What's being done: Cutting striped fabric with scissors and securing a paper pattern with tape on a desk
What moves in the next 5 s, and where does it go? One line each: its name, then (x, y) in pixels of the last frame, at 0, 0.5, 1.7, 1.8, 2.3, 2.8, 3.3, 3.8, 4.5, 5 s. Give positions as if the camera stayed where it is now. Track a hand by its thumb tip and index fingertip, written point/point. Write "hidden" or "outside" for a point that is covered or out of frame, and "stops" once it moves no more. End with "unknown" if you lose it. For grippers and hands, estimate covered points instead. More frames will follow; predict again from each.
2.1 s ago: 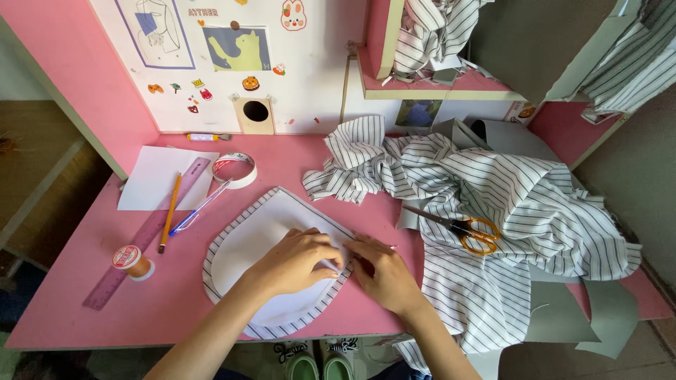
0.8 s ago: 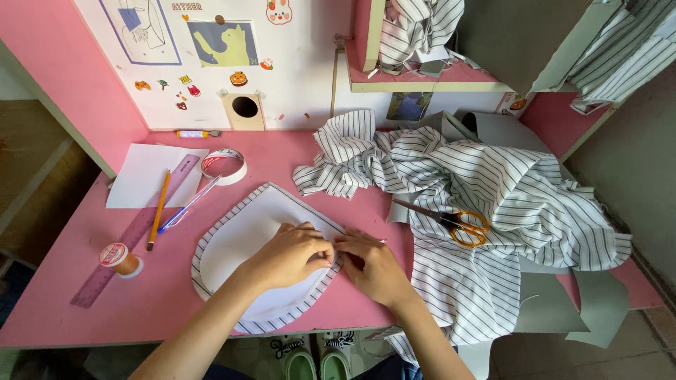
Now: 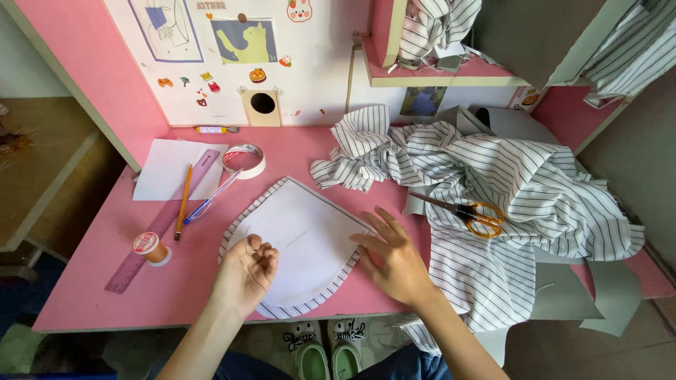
striped fabric piece with white paper pattern: (289, 246) (286, 247) (301, 242) (302, 243) (303, 244) (306, 248) (317, 252) (293, 207) (293, 207) (290, 239)
small white tape backing strip: hidden (254, 267) (310, 286) (316, 288) (326, 292) (339, 224) (354, 146) hidden hidden hidden
left hand: (259, 245)/(254, 248) (262, 252)/(269, 240) (308, 284)/(301, 300) (311, 283)/(298, 285) (318, 288)/(303, 300) (316, 302)/(321, 301) (370, 153)/(370, 156) (491, 48)/(490, 38) (419, 178)/(424, 168) (362, 286)/(355, 249)
right hand: (363, 249)/(352, 239) (336, 274)/(326, 265) (335, 305)/(329, 290) (336, 306)/(329, 290) (338, 306)/(332, 291) (343, 307)/(338, 295) (339, 309)/(335, 299) unknown

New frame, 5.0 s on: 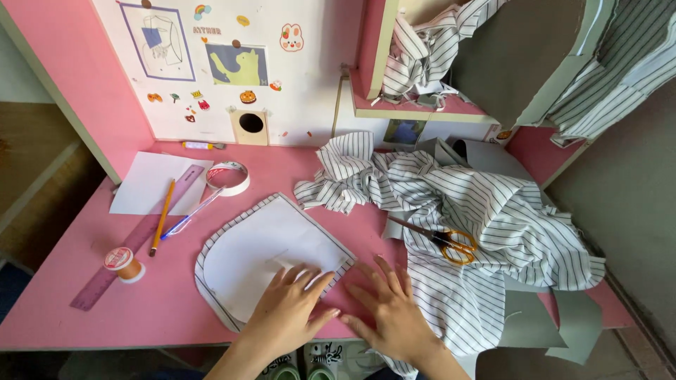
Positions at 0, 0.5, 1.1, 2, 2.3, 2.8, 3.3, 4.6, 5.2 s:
left hand: (337, 309)/(332, 272) (323, 318)/(323, 305) (328, 306)/(320, 305) (326, 293)/(325, 298) (323, 289)/(324, 300) (308, 284)/(322, 281) (318, 283)/(297, 293) (297, 300)/(294, 299) (288, 304)/(272, 291)
right hand: (341, 321)/(345, 285) (341, 326)/(337, 313) (339, 296)/(342, 293) (313, 343)/(330, 298) (309, 338)/(332, 291) (301, 342)/(337, 287) (299, 349)/(323, 295) (279, 365)/(311, 304) (275, 370)/(303, 304)

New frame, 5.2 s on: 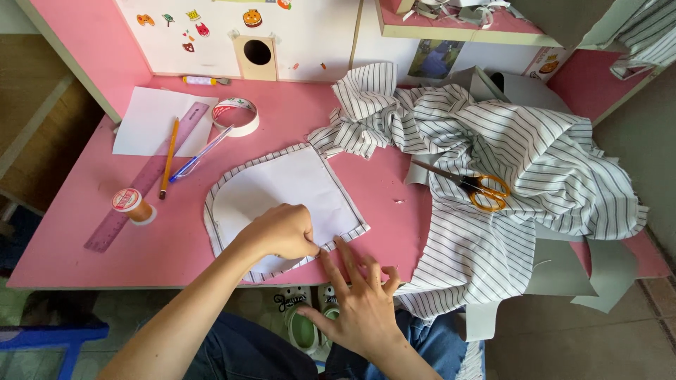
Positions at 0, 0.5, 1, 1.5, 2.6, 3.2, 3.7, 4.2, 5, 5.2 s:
striped fabric piece with white paper pattern: (280, 211) (280, 209) (277, 212) (280, 212) (266, 209) (259, 207) stops
left hand: (308, 249)/(291, 235) (299, 248)/(290, 239) (300, 251)/(288, 246) (302, 254)/(280, 246) (297, 242)/(285, 255) (280, 232)/(290, 225) (284, 228)/(292, 223) (290, 250)/(259, 256) (278, 244)/(261, 246) (280, 244)/(259, 244)
right hand: (297, 313)/(325, 249) (295, 310)/(324, 236) (293, 319)/(331, 249) (282, 324)/(315, 257) (277, 324)/(303, 258) (272, 321)/(297, 248) (264, 314)/(300, 231) (269, 311)/(303, 234) (271, 307)/(295, 248) (264, 306)/(296, 239)

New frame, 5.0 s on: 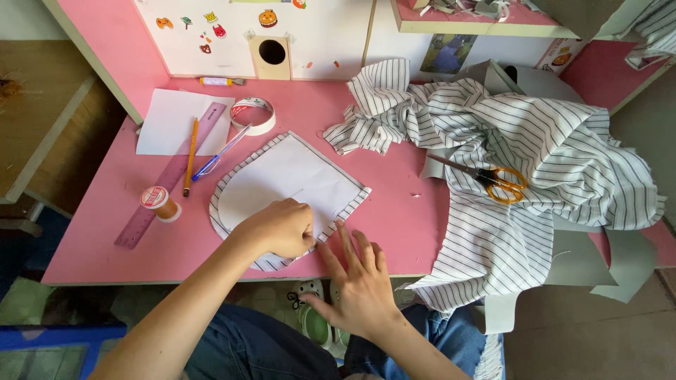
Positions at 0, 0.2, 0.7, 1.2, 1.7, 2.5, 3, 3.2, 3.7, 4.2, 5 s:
striped fabric piece with white paper pattern: (283, 199) (283, 199) (283, 198) (292, 207) (296, 208) (294, 206) (295, 206) (295, 207) (296, 204) (296, 205) (290, 200)
left hand: (303, 237)/(289, 238) (305, 237)/(287, 236) (306, 240)/(289, 237) (329, 243)/(310, 253) (340, 241)/(329, 222) (313, 221)/(326, 219) (328, 223)/(324, 218) (322, 220)/(327, 217) (322, 258)/(307, 257) (311, 255)/(309, 260) (308, 257)/(303, 230)
right hand: (300, 297)/(321, 240) (293, 296)/(322, 231) (311, 292)/(325, 228) (352, 257)/(362, 209) (335, 308)/(337, 253) (315, 309)/(326, 236) (307, 319)/(329, 238) (319, 295)/(339, 228) (316, 302)/(334, 237) (318, 302)/(334, 237) (299, 306)/(315, 244)

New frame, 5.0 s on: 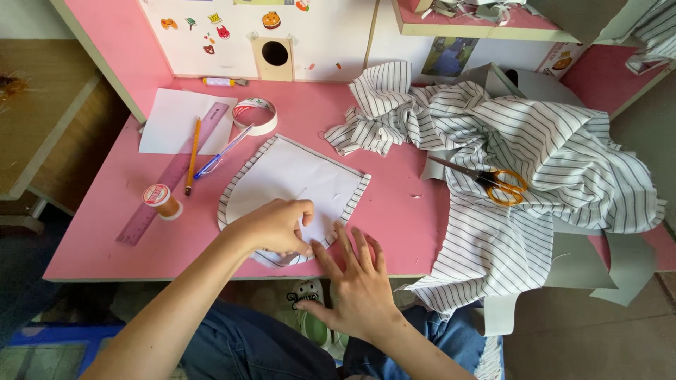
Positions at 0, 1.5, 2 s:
left hand: (307, 255)/(302, 229) (295, 250)/(290, 258) (300, 253)/(286, 231)
right hand: (297, 304)/(314, 243) (291, 310)/(307, 255) (279, 308)/(303, 253)

